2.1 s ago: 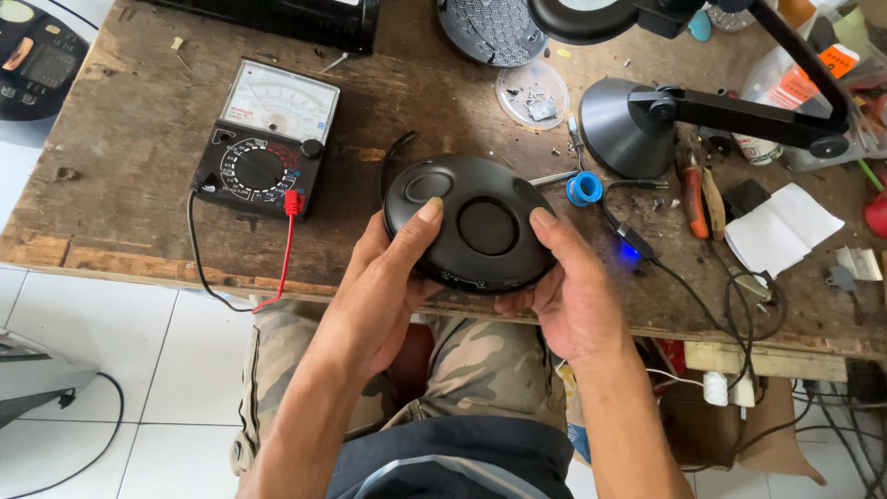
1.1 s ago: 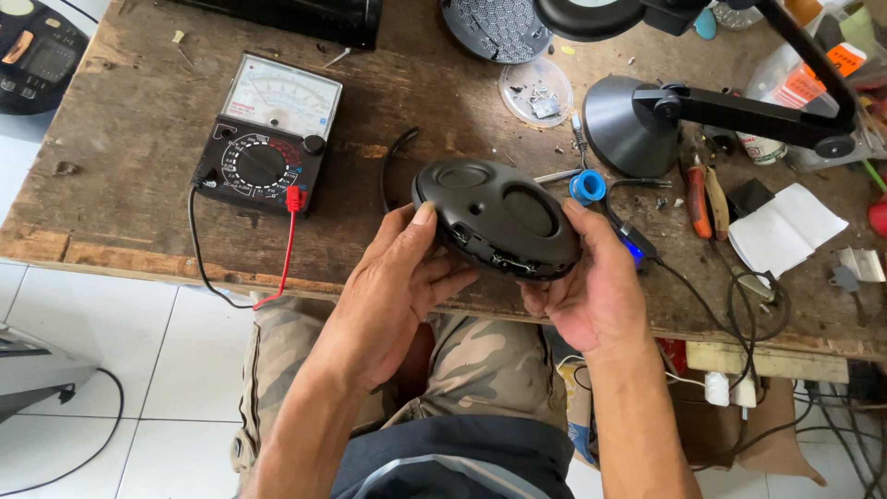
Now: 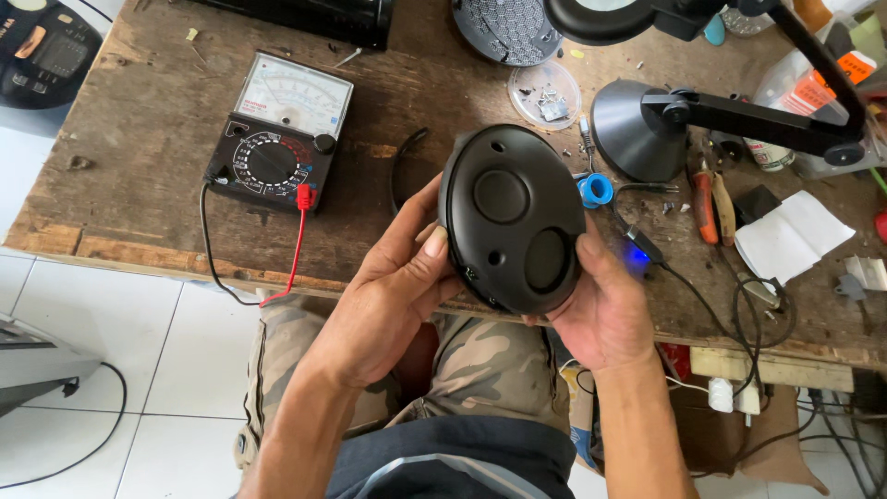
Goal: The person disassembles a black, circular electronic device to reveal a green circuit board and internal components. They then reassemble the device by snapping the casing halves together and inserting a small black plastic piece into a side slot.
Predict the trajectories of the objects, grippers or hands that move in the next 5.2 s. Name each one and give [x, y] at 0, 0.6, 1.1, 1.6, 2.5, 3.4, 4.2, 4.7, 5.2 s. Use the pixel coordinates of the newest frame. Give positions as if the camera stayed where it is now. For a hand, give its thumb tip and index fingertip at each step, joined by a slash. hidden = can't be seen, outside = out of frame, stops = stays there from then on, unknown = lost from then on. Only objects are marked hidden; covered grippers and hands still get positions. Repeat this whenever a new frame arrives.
black round electronic device: [511, 219] [484, 229] [486, 235] [478, 228] [491, 258] [504, 254] [493, 243] [516, 245] [494, 266]
left hand: [441, 235]/[456, 171] [442, 231]/[437, 207] [422, 228]/[433, 214] [430, 250]/[421, 197] [454, 328]/[437, 211] [444, 295]/[437, 189] [516, 291]/[439, 187] [494, 280]/[438, 183] [477, 291]/[453, 209]
right hand: [579, 240]/[553, 197] [583, 250]/[549, 196] [584, 275]/[570, 197] [553, 306]/[580, 208] [568, 322]/[574, 227] [508, 325]/[569, 262] [493, 309]/[554, 241] [548, 286]/[584, 212] [552, 313]/[538, 248]

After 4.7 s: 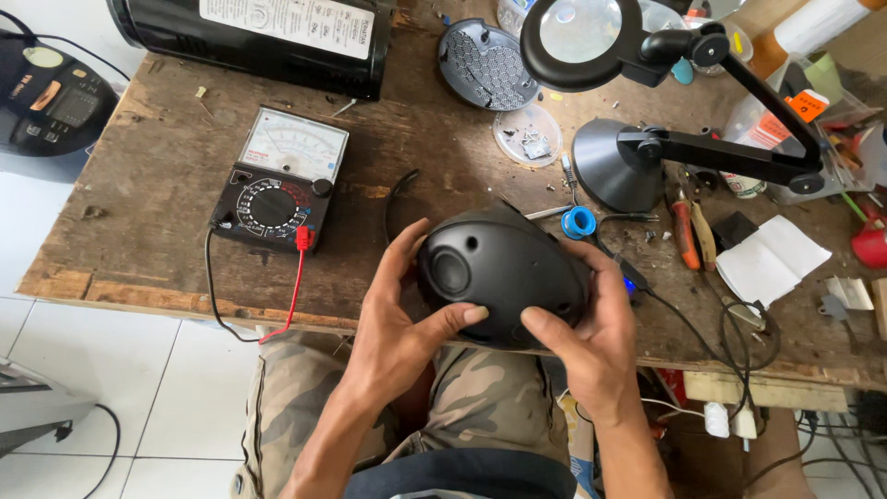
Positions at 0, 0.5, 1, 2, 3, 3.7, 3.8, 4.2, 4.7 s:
black round electronic device: [502, 277] [480, 299] [462, 316] [503, 304] [514, 287] stops
left hand: [481, 311]/[428, 221] [463, 323]/[441, 247] [468, 335]/[452, 259] [469, 323]/[461, 250] [537, 353]/[477, 227] [516, 328]/[501, 232] [515, 325]/[502, 231] [511, 315]/[491, 238] [512, 310]/[494, 234]
right hand: [533, 315]/[565, 245] [537, 342]/[523, 280] [488, 364]/[511, 300] [537, 285]/[525, 227] [518, 289]/[521, 224] [526, 295]/[523, 225] [527, 297]/[523, 229] [529, 305]/[516, 239] [530, 311]/[518, 237]

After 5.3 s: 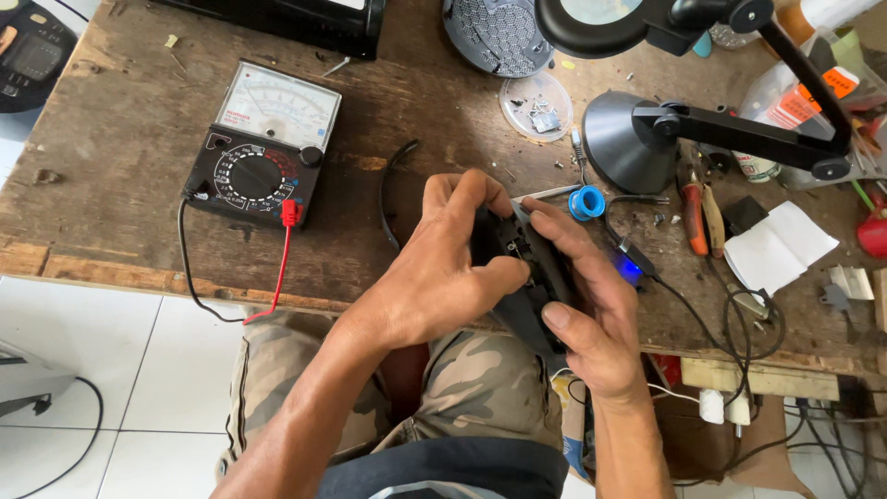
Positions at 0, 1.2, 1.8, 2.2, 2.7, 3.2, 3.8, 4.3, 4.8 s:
left hand: [507, 269]/[503, 222] [504, 264]/[509, 220] [507, 263]/[505, 213] [532, 323]/[517, 207] [519, 319]/[499, 213] [512, 312]/[505, 218] [553, 347]/[466, 223] [538, 344]/[461, 226] [533, 344]/[462, 224]
right hand: [553, 311]/[535, 222] [562, 310]/[541, 222] [551, 302]/[539, 224] [556, 305]/[547, 223] [539, 331]/[538, 230] [536, 324]/[534, 229] [543, 295]/[545, 217] [530, 323]/[540, 213] [523, 327]/[541, 216]

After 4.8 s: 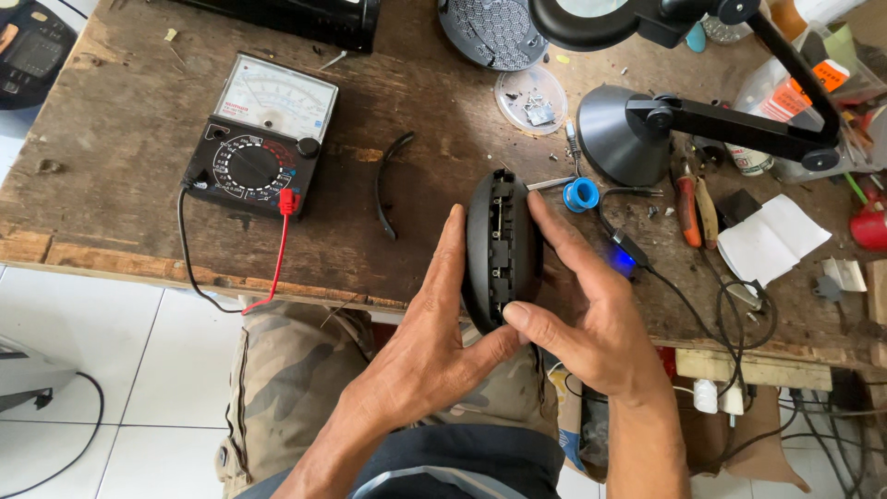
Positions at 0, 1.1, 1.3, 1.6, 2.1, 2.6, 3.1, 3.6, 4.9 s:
black round electronic device: [503, 255] [500, 254] [502, 255] [499, 252] [499, 252] [486, 242] [511, 322] [457, 282] [488, 237]
left hand: [523, 327]/[454, 211] [513, 348]/[454, 212] [515, 347]/[455, 209] [518, 343]/[451, 208] [514, 343]/[451, 213] [533, 277]/[442, 204] [513, 386]/[488, 271] [418, 286]/[414, 241] [475, 265]/[452, 264]
right hand: [513, 309]/[530, 202] [528, 299]/[537, 205] [525, 302]/[534, 210] [520, 301]/[530, 212] [523, 312]/[539, 209] [519, 300]/[531, 224] [622, 231]/[522, 268] [560, 242]/[532, 219] [499, 280]/[529, 209]

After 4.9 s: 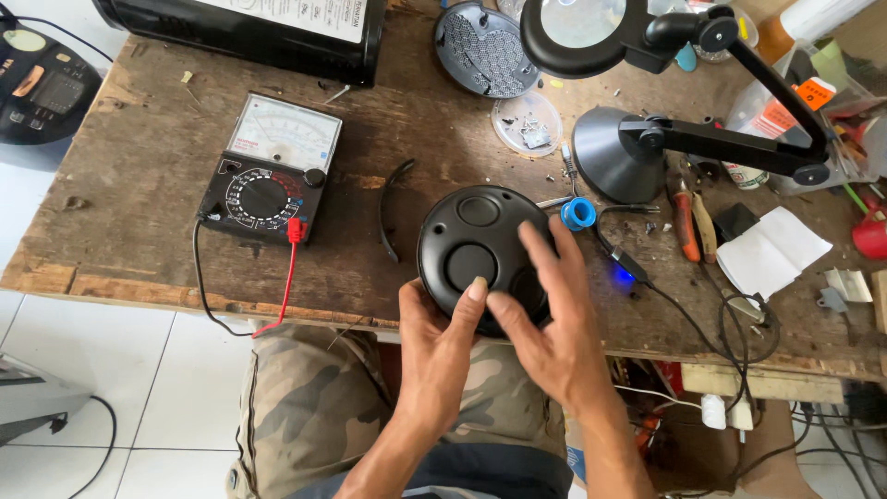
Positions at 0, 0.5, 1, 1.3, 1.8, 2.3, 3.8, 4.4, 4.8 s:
black round electronic device: [486, 258] [512, 239] [519, 233] [526, 231] stops
curved black plastic strip: [383, 207] [383, 207] [383, 207] [383, 207] [382, 204] [374, 204] [389, 238] [411, 254] [409, 257]
left hand: [475, 285]/[453, 284] [486, 290]/[492, 280] [477, 267]/[482, 224] [418, 268]/[420, 250] [375, 226]/[371, 197] [378, 218]/[371, 206] [385, 243]/[391, 216] [404, 276]/[408, 217] [405, 275]/[408, 218]
right hand: [498, 299]/[525, 230] [496, 292]/[527, 232] [512, 291]/[534, 219] [521, 286]/[543, 211] stops

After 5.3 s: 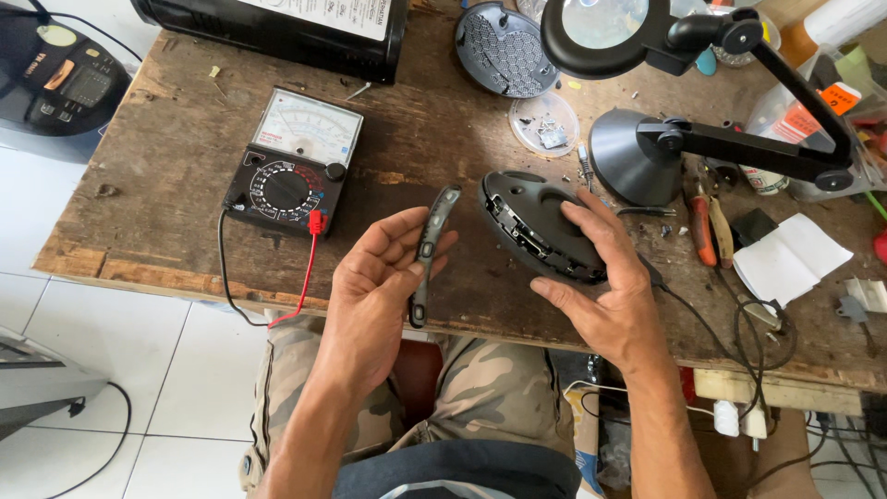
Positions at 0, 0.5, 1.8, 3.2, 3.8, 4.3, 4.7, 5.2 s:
curved black plastic strip: [428, 251] [439, 250] [427, 260] [476, 264] [515, 254] [516, 252] [519, 256] [533, 250]
left hand: [427, 265]/[428, 216] [435, 263]/[433, 226] [438, 258]/[450, 250] [490, 274]/[493, 268] [520, 253]/[496, 245] [516, 255]/[492, 196] [526, 272]/[500, 193] [535, 265]/[505, 191]
right hand: [536, 284]/[564, 209] [536, 284]/[565, 209] [554, 267]/[590, 191] [535, 280]/[567, 207] stops

